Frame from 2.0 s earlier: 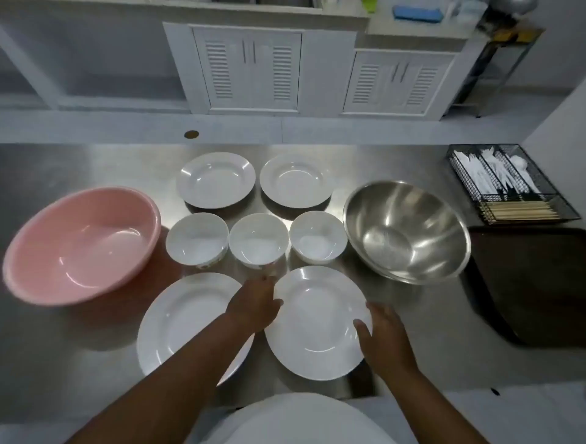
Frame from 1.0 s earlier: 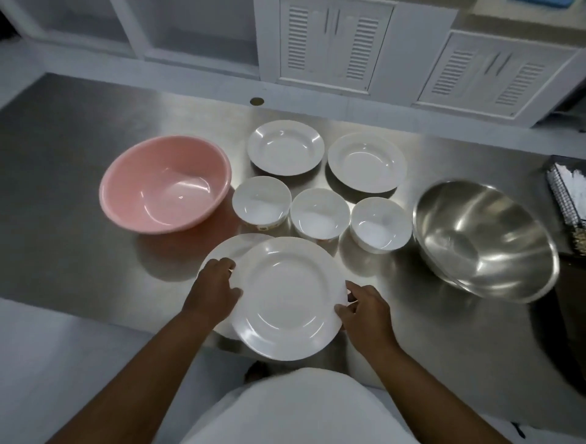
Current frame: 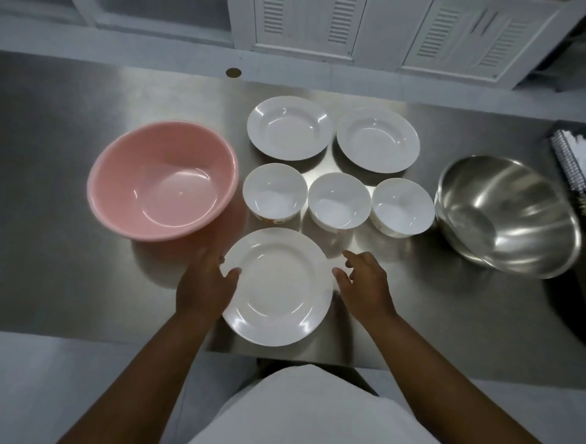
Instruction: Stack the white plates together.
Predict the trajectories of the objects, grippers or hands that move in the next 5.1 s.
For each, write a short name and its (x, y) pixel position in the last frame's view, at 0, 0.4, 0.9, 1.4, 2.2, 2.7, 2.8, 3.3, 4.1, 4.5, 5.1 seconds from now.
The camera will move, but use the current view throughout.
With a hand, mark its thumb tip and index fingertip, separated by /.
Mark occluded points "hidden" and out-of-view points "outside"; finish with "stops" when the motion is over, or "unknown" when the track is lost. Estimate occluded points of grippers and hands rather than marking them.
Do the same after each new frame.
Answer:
white deep plate: (378, 139) (378, 139) (378, 139) (377, 130) (283, 277) (277, 285) (276, 284) (272, 301) stops
white deep plate: (289, 128) (289, 128) (289, 128) (289, 128) (289, 128) (289, 128) (289, 128) (289, 128) (290, 126) (295, 111) (274, 232)
left hand: (239, 269)/(224, 261) (324, 159)/(310, 144) (352, 144)/(339, 141) (349, 145)/(335, 135) (242, 310)/(222, 282) (239, 320)/(220, 296) (238, 320)/(218, 294) (249, 195)/(225, 180) (250, 134)/(246, 133) (254, 125)/(244, 112) (225, 254)/(211, 230)
right hand: (336, 268)/(343, 251) (408, 164)/(412, 156) (409, 138)/(419, 135) (422, 136)/(422, 132) (336, 278)/(338, 254) (324, 288)/(327, 270) (323, 286)/(326, 266) (336, 193)/(345, 174) (331, 135)/(332, 132) (341, 122)/(337, 113) (328, 238)/(330, 212)

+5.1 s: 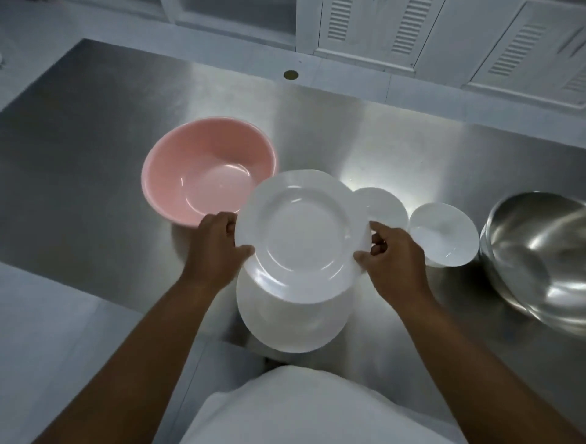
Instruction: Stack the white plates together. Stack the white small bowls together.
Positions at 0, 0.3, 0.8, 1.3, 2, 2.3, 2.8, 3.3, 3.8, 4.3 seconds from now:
white deep plate: (303, 236) (296, 286) (296, 289) (304, 298) stops
small white bowl: (443, 235) (443, 235) (443, 235) (443, 235) (445, 233) (447, 249) (439, 258) (384, 207) (376, 213) (371, 229)
left hand: (252, 249)/(244, 224) (250, 300)/(238, 275) (250, 304)/(241, 279) (345, 233)/(338, 212) (427, 202)/(431, 202) (431, 206)/(438, 213) (410, 220)/(414, 217) (352, 197)/(349, 194) (347, 205)/(340, 200) (292, 210)/(279, 207)
right hand: (356, 253)/(363, 227) (347, 302)/(354, 273) (345, 301)/(351, 274) (432, 282)/(439, 277) (460, 262)/(473, 253) (459, 283)/(469, 276) (474, 297)/(479, 279) (427, 217)/(422, 208) (419, 223)/(413, 219) (346, 177)/(346, 165)

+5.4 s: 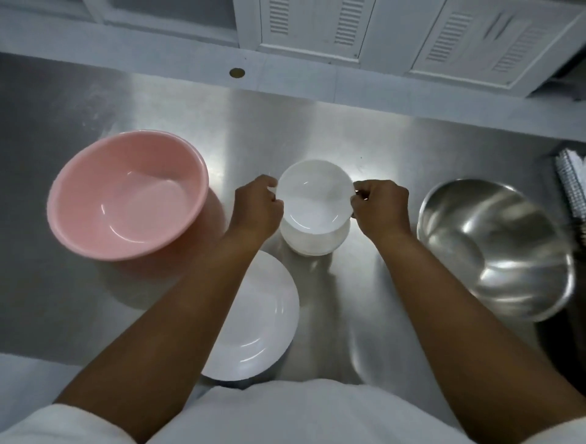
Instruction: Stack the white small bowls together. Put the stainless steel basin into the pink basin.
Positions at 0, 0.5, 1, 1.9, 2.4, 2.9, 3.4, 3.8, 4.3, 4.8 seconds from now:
small white bowl: (315, 196) (315, 218) stops
stainless steel basin: (495, 247) (495, 247) (495, 247) (495, 247) (489, 248) (486, 201) (248, 139) (111, 173) (121, 191) (118, 192)
left hand: (275, 201)/(275, 184) (280, 217)/(278, 200) (281, 218)/(280, 202) (369, 207)/(361, 188) (436, 240)/(422, 217) (411, 204)/(410, 180) (175, 186)/(161, 161) (56, 226)/(41, 216) (74, 235)/(63, 228) (57, 237)/(30, 233)
right hand: (364, 203)/(359, 207) (359, 224)/(358, 234) (355, 221)/(351, 231) (472, 234)/(478, 223) (547, 305)/(542, 297) (550, 263)/(541, 265) (334, 174)/(326, 175) (196, 172)/(198, 182) (193, 183)/(199, 193) (196, 186)/(213, 174)

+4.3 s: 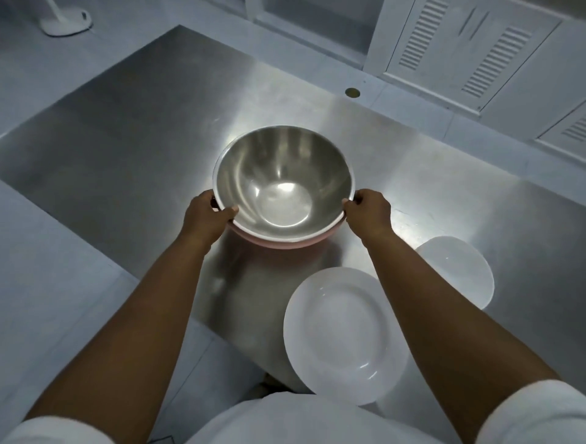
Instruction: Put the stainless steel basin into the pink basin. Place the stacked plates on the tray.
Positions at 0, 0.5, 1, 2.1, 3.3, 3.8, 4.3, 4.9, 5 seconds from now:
white deep plate: (345, 335) (345, 335) (345, 335) (361, 324) outside outside outside outside outside
left hand: (236, 208)/(229, 198) (229, 206)/(208, 194) (294, 297)/(289, 288) (305, 305)/(325, 294) outside outside outside outside outside
right hand: (348, 199)/(347, 209) (353, 203)/(366, 196) (401, 297)/(404, 290) (424, 360)/(428, 337) outside outside outside outside outside

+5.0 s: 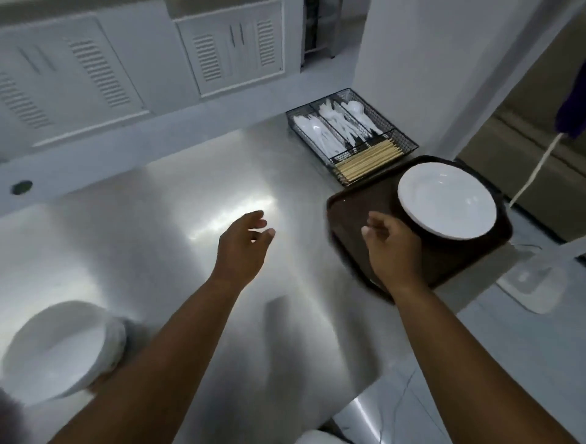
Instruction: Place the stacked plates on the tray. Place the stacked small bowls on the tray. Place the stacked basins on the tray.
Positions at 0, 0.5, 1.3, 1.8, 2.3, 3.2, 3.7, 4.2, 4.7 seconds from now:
small white bowl: (60, 352) (60, 352) (125, 307) (337, 229) (397, 215) stops
left hand: (272, 230)/(264, 214) (3, 376)/outside (73, 337)/(77, 318) (301, 235)/(304, 224) (371, 213)/(377, 213) (198, 264)/(191, 249) outside outside outside
right hand: (365, 230)/(368, 216) (109, 334)/(132, 302) (159, 309)/(147, 302) (370, 244)/(365, 230) (425, 228)/(417, 222) (288, 245)/(295, 226) outside outside outside

